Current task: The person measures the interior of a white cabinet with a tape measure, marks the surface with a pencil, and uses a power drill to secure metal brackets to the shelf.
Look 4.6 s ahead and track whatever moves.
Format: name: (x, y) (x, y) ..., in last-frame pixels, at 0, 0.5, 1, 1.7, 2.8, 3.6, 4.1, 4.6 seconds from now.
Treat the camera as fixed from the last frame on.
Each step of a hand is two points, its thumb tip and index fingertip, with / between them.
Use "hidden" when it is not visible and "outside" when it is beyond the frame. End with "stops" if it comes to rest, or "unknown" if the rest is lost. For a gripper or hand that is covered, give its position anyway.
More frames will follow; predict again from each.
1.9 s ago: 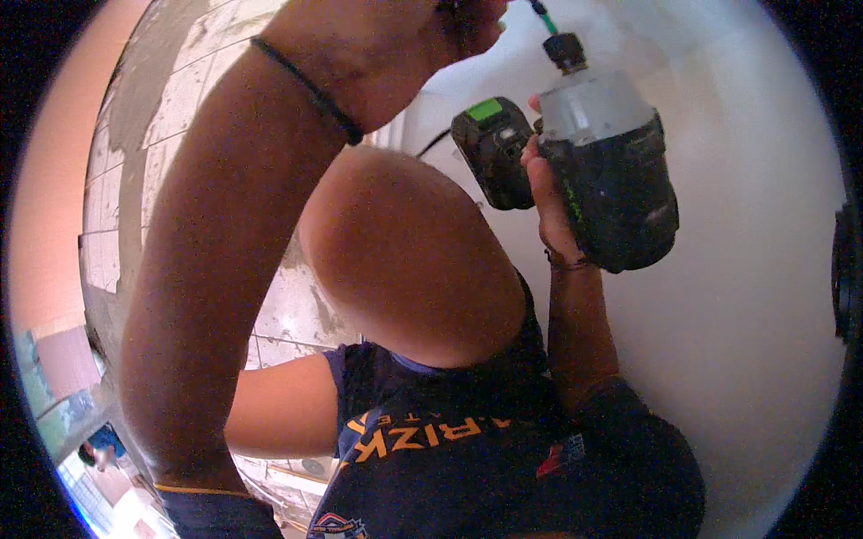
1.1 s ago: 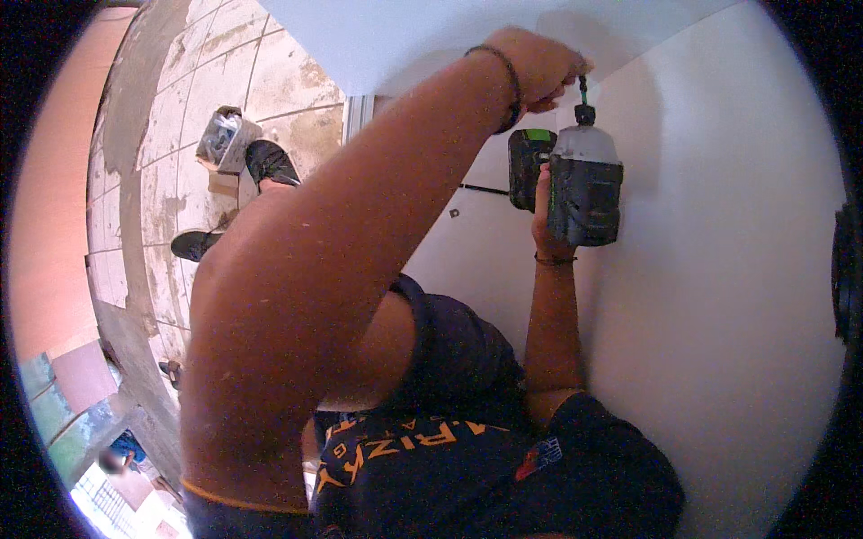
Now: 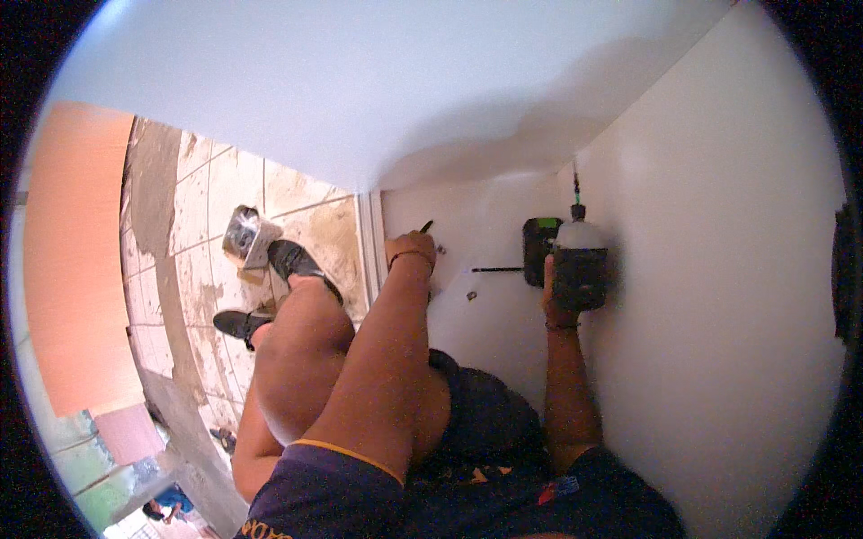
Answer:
black and green cordless drill: (572, 263) (581, 245) (572, 248) (578, 244) (589, 254) stops
small metal bracket: (441, 249) (441, 249) (441, 249) (441, 249) (524, 173) (538, 158) (576, 83) (582, 76)
left hand: (421, 250)/(417, 249) (405, 245)/(402, 235) (428, 262)/(420, 254) (429, 239)/(420, 238) (511, 176)/(520, 180) (528, 163)/(516, 159) (531, 123)/(558, 104) (513, 105)/(568, 80)
right hand: (546, 260)/(565, 245) (549, 246)/(563, 233) (548, 246)/(560, 233) (546, 244)/(560, 232) (530, 187)/(531, 167) (544, 165)/(541, 160) (584, 93)/(574, 95) (587, 88)/(578, 99)

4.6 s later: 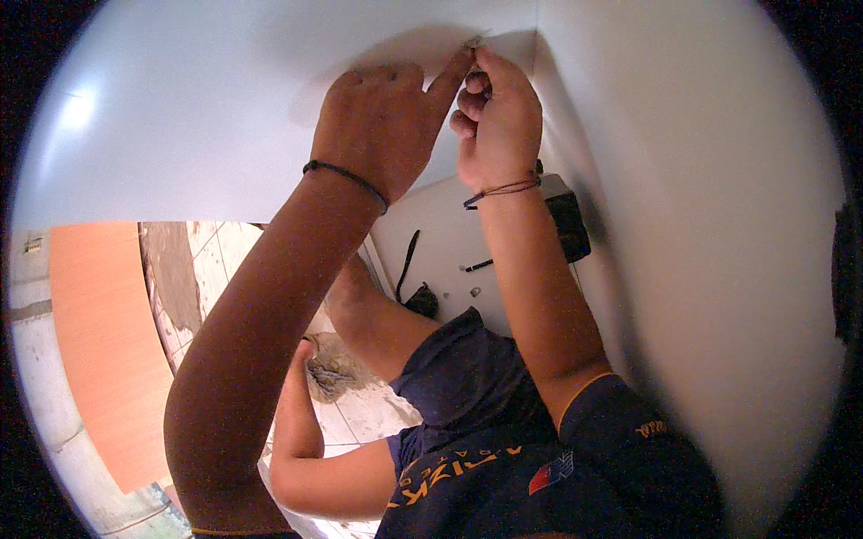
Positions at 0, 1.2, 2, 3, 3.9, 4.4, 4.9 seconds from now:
small metal bracket: (475, 44) (484, 29) (478, 27) (479, 32) (476, 29) (478, 34) (484, 36)
left hand: (418, 103)/(462, 55) (421, 92)/(467, 33) (410, 94)/(454, 40) (413, 94)/(457, 41) (410, 89)/(460, 40) (416, 96)/(462, 46) (428, 95)/(453, 50)
right hand: (484, 54)/(480, 69) (484, 49)/(491, 39) (468, 75)/(468, 36) (492, 92)/(475, 40) (495, 101)/(491, 43) (493, 104)/(488, 45) (506, 101)/(493, 40)

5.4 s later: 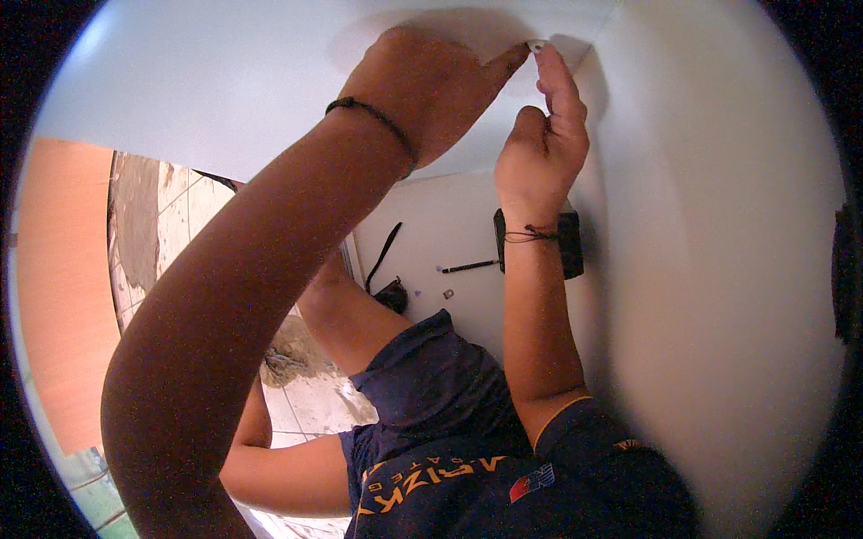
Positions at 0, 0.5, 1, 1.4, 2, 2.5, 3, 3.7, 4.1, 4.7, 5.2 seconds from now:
small metal bracket: (535, 44) (532, 47) (529, 46) (527, 47) (529, 42) (553, 45) (543, 44) stops
left hand: (463, 87)/(498, 42) (458, 79)/(502, 48) (458, 85)/(511, 50) (453, 86)/(507, 49) (448, 76)/(494, 43) (483, 61)/(511, 35) (476, 67)/(500, 39) (494, 59)/(504, 33) (495, 57)/(487, 47) (485, 60)/(479, 51) (490, 59)/(483, 54)
right hand: (541, 114)/(544, 52) (536, 112)/(543, 54) (525, 113)/(541, 54) (526, 113)/(539, 54) (452, 275)/(437, 254) (523, 273)/(555, 262) (528, 271)/(572, 246) (581, 67)/(568, 53) (561, 54)/(554, 40) stops

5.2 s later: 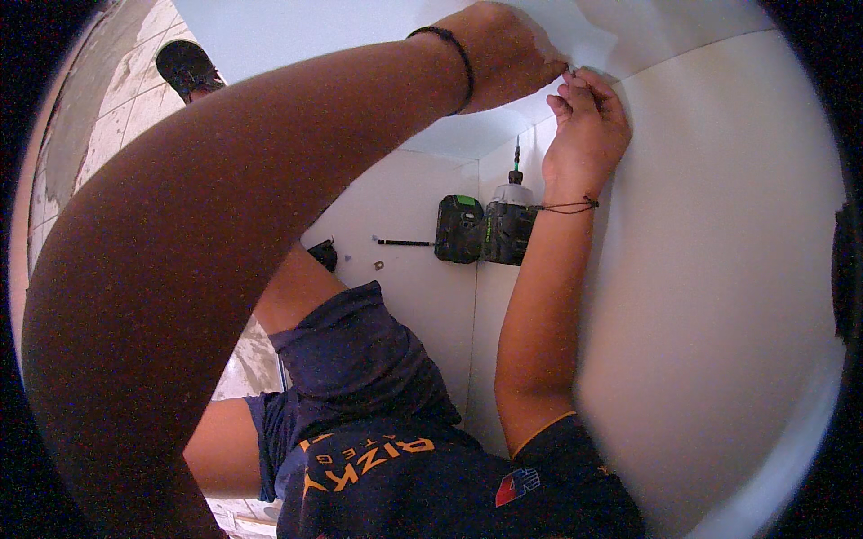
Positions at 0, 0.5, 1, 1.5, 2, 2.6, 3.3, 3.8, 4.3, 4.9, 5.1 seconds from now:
small metal bracket: (570, 71) (573, 72) (572, 70) (570, 70) (566, 67) (562, 65) (557, 67) (557, 63) stops
left hand: (527, 65)/(522, 59) (532, 66)/(525, 58) (527, 66)/(527, 58) (507, 69)/(535, 52) (504, 73)/(540, 53) (497, 71)/(536, 52) (477, 68)/(536, 58) (468, 63)/(536, 54) (472, 65)/(543, 55) (463, 61)/(533, 54) (461, 62)/(532, 55)
right hand: (573, 84)/(577, 75) (572, 92)/(576, 80) (570, 89)/(565, 78) (576, 84)/(569, 77) (571, 79)/(568, 70) (570, 80)/(568, 69) (552, 88)/(548, 79) (553, 87)/(553, 71) (553, 85)/(553, 67) (557, 90)/(554, 73) (557, 90)/(555, 72)

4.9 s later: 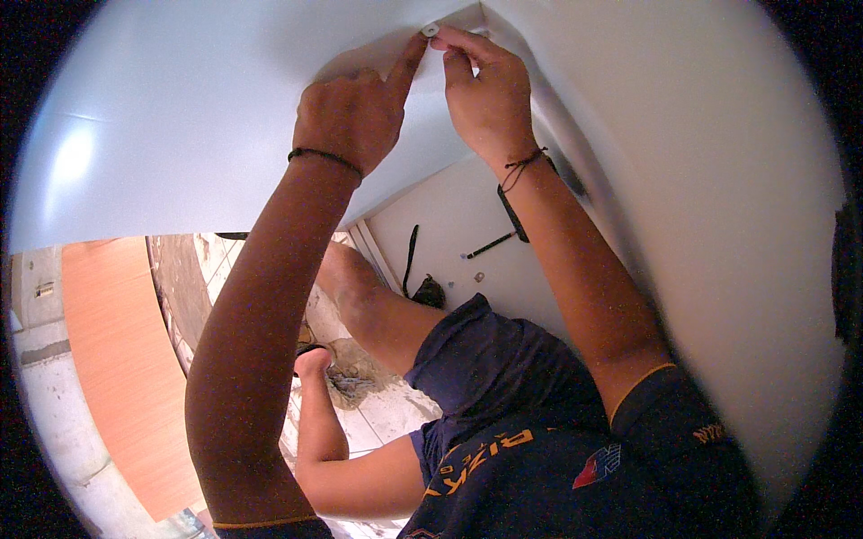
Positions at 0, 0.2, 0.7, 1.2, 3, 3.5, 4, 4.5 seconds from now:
black and green cordless drill: (515, 213) (515, 213) (515, 213) (515, 213) (515, 213) (541, 193) (546, 188) (553, 140)
small screw: (494, 105) (494, 105) (494, 105) (494, 105) (494, 105) (494, 106) (480, 92) (451, 45)
right hand: (455, 50)/(441, 39) (457, 50)/(442, 37) (454, 50)/(439, 37) (455, 55)/(440, 42) (543, 255)/(557, 235) (513, 213)/(528, 184) (508, 205)/(512, 180) (496, 183)/(498, 147)

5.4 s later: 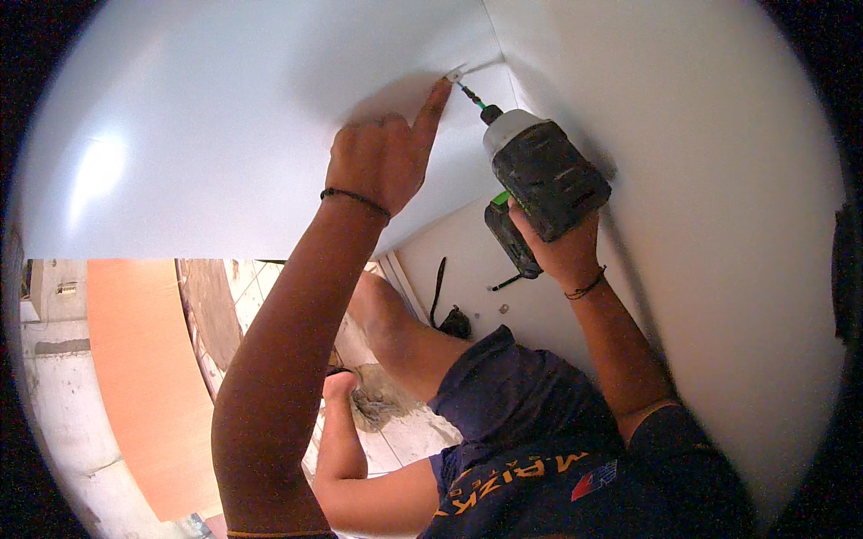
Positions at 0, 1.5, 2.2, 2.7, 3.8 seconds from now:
black and green cordless drill: (543, 177) (544, 177) (544, 176) (548, 167) (583, 289)
small metal bracket: (453, 75) (454, 77) (456, 78) (462, 95) (516, 217)
small screw: (458, 84) (457, 83) (460, 83) hidden (452, 220)
left hand: (405, 144)/(440, 81) (410, 148)/(443, 84) (406, 142)/(441, 85) (408, 144)/(443, 84) (461, 209)/(475, 197)
right hand: (503, 212)/(504, 182) (503, 202)/(508, 178) (503, 206)/(507, 181) (504, 198)/(509, 171) (550, 310)/(557, 272)

